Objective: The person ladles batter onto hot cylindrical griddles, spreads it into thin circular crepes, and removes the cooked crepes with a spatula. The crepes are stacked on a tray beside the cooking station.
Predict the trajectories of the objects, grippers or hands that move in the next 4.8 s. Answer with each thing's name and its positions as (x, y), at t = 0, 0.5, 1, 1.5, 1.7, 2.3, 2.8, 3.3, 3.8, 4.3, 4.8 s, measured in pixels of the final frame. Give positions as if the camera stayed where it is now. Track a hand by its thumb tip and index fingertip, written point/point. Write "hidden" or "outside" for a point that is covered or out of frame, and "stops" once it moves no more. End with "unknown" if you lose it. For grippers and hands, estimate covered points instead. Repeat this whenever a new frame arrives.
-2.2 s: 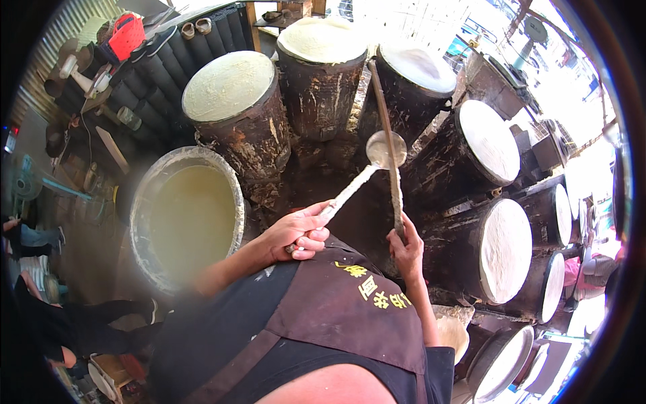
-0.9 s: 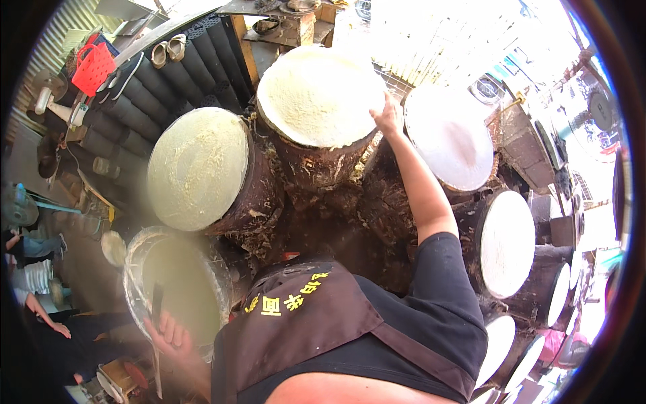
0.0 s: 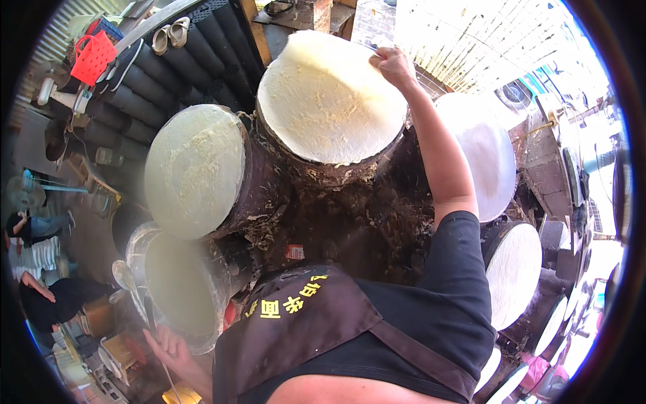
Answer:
long-handled metal ladle: (136, 301) (124, 257) (248, 269) (376, 377) (389, 395) (367, 382) (320, 367) (178, 310) (198, 302) (205, 301) (208, 321)
long batter-coated spatula: (159, 353) (133, 338) (184, 305) (283, 384) (293, 401) (279, 401) (249, 368) (252, 314) (243, 299) (234, 306) (252, 308)
thin round cooked crepe: (331, 99) (289, 190) (385, 388) outside outside outside outside stops
left hand: (143, 330)/(156, 338) (138, 303)/(152, 315) (195, 307)/(211, 289) (301, 391)/(327, 370) outside/(337, 388) (288, 397)/(313, 392) (286, 377)/(299, 365) (193, 343)/(195, 333) (202, 331)/(195, 319) (203, 325)/(200, 312) (208, 347)/(200, 333)
right hand: (371, 59)/(373, 60) (410, 94)/(407, 91) (418, 403)/(422, 399) outside outside (350, 395)/(351, 395) (308, 398)/(319, 386) (278, 362)/(278, 347) (274, 346)/(273, 332) (268, 348)/(265, 332) (291, 349)/(285, 333)

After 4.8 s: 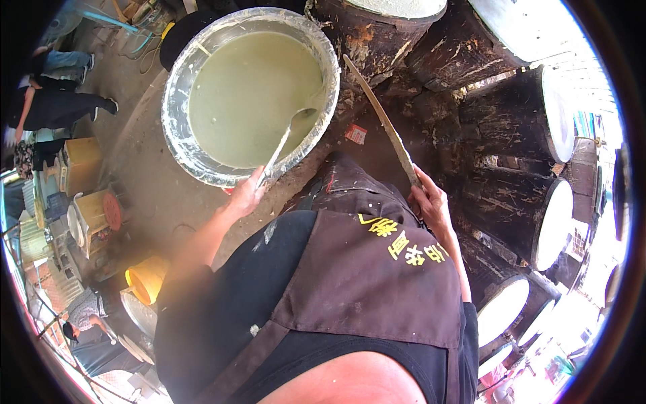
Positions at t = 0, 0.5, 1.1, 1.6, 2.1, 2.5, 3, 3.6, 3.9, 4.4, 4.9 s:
long-handled metal ladle: (283, 141) (299, 131) (202, 36) (317, 100) (410, 64) (446, 78) (485, 89) (495, 105) (461, 112) (434, 122) (432, 124)
long batter-coated spatula: (387, 123) (363, 133) (399, 60) (393, 107) (436, 109) (478, 78) (497, 84) (473, 115) (444, 131) (418, 138) (417, 140)
left hand: (260, 181)/(258, 159) (298, 159)/(300, 157) (204, 172)/(239, 99) (290, 170)/(318, 160) (357, 125)/(380, 106) (403, 95)/(414, 86) (460, 94)/(462, 90) (491, 122)/(474, 119) (459, 136)/(443, 131) (436, 144)/(419, 141) (436, 148)/(419, 141)
right hand: (413, 191)/(414, 167) (400, 187)/(397, 165) (445, 183)/(443, 145) (405, 161)/(404, 127) (446, 173)/(452, 149) (468, 166)/(486, 145) (486, 153)/(501, 134) (501, 134)/(497, 123) (473, 144)/(469, 145) (467, 132)/(468, 136) (467, 138)/(469, 142)

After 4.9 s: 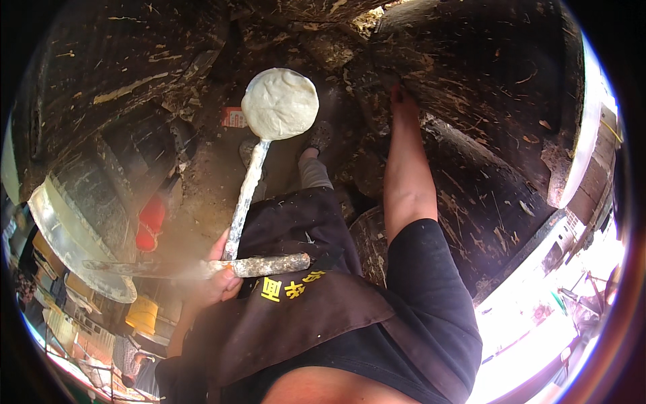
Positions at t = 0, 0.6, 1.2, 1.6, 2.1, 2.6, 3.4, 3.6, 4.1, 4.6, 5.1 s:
long-handled metal ladle: (254, 170) (246, 174) (246, 178) (250, 196) (565, 352) (603, 196) hidden hidden hidden hidden hidden
long batter-coated spatula: (200, 269) (203, 274) (200, 276) (182, 293) hidden (576, 224) (569, 173) (579, 168) (576, 177) (580, 137) (579, 108)
left hand: (233, 272)/(229, 226) (233, 273)/(229, 232) (235, 274)/(232, 235) (231, 295)/(229, 250) outside/(420, 397) (582, 219)/(590, 182) unknown
right hand: (391, 88)/(399, 90) (322, 25)/(321, 21) (321, 33)/(322, 29) (298, 186)/(295, 187) (416, 382)/(485, 393) (527, 256)/(548, 246) (523, 198)/(539, 190) (546, 191)/(563, 184) (550, 193)/(562, 184) (558, 151)/(570, 142) (556, 137)/(567, 119)

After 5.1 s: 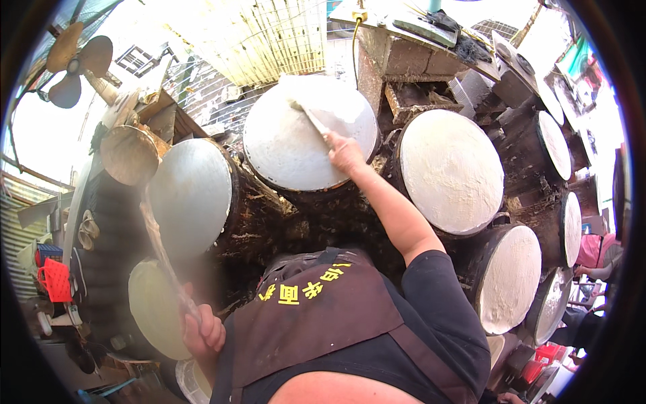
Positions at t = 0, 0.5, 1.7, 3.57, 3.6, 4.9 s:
long-handled metal ladle: (149, 217) (151, 228) (156, 225) (173, 215) (172, 211) (206, 209)
long batter-coated spatula: (317, 123) (308, 128) (294, 120) (336, 122) (330, 141) (359, 164)
left hand: (182, 313)/(186, 284) (194, 321)/(195, 291) (205, 327)/(202, 290) (203, 326)/(214, 287) (200, 324)/(211, 285) (197, 304)/(216, 273)
right hand: (335, 149)/(327, 134) (341, 147)/(325, 133) (339, 129)/(323, 128) (384, 184)/(374, 165) (364, 197)/(356, 172) (372, 200)/(370, 182)

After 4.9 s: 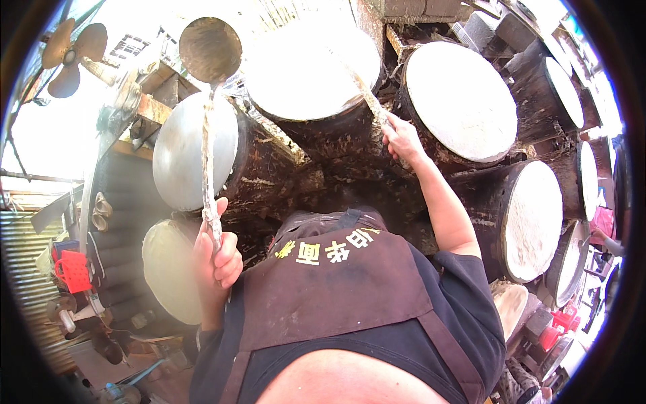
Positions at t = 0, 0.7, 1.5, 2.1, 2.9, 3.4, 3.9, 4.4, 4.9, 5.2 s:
long-handled metal ladle: (208, 131) (251, 79) (310, 86) (278, 98) (279, 134) (273, 118) (279, 76) (297, 100) (240, 132) (222, 152)
long batter-coated spatula: (365, 93) (352, 80) (372, 71) (338, 66) (340, 70) (349, 80) (359, 112) (350, 100) (348, 84) (305, 131)
left hand: (198, 234)/(220, 202) (220, 177)/(245, 148) (289, 124)/(304, 118) (265, 134)/(278, 126) (259, 192)/(269, 177) (254, 172)/(265, 159) (284, 107)/(275, 95) (277, 134)/(300, 122) (231, 192)/(248, 169) (222, 205)/(232, 186)
right hand: (383, 128)/(378, 111) (388, 120)/(383, 103) (380, 100)/(380, 82) (354, 86)/(348, 67) (359, 85)/(344, 73) (398, 112)/(384, 93) (364, 145)/(366, 122) (370, 140)/(366, 115) (372, 111)/(361, 93) (360, 159)/(341, 141)

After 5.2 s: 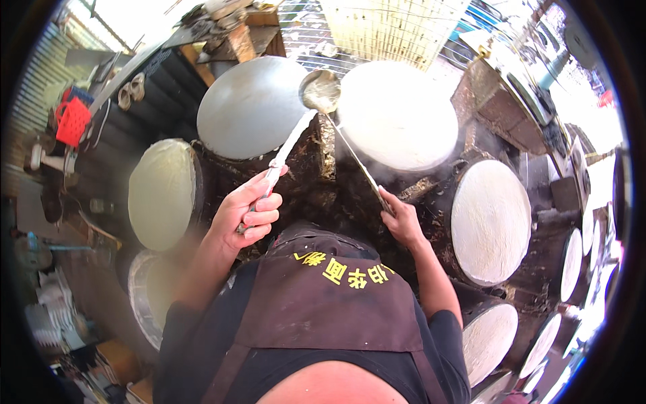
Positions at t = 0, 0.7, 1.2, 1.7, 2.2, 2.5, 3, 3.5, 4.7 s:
long-handled metal ladle: (295, 136) (224, 142) (231, 158) (187, 172) (120, 291) (136, 316) (141, 320) (139, 321) (199, 246)
long batter-coated spatula: (358, 162) (346, 139) (327, 115) (261, 115) (184, 190) (175, 214) (164, 204) (173, 210) (228, 215)
left hand: (264, 180)/(283, 170) (217, 170)/(225, 165) (223, 185)/(238, 169) (188, 225)/(191, 201) (147, 328)/(152, 325) (156, 341)/(162, 346) (160, 342)/(163, 345) (160, 345)/(162, 351) (176, 285)/(178, 293)
right hand: (385, 214)/(381, 190) (353, 223)/(365, 196) (347, 189)/(351, 161) (296, 171)/(294, 148) (226, 210)/(216, 198) (203, 227)/(197, 217) (207, 220)/(187, 211) (220, 241)/(200, 225) (261, 271)/(261, 247)

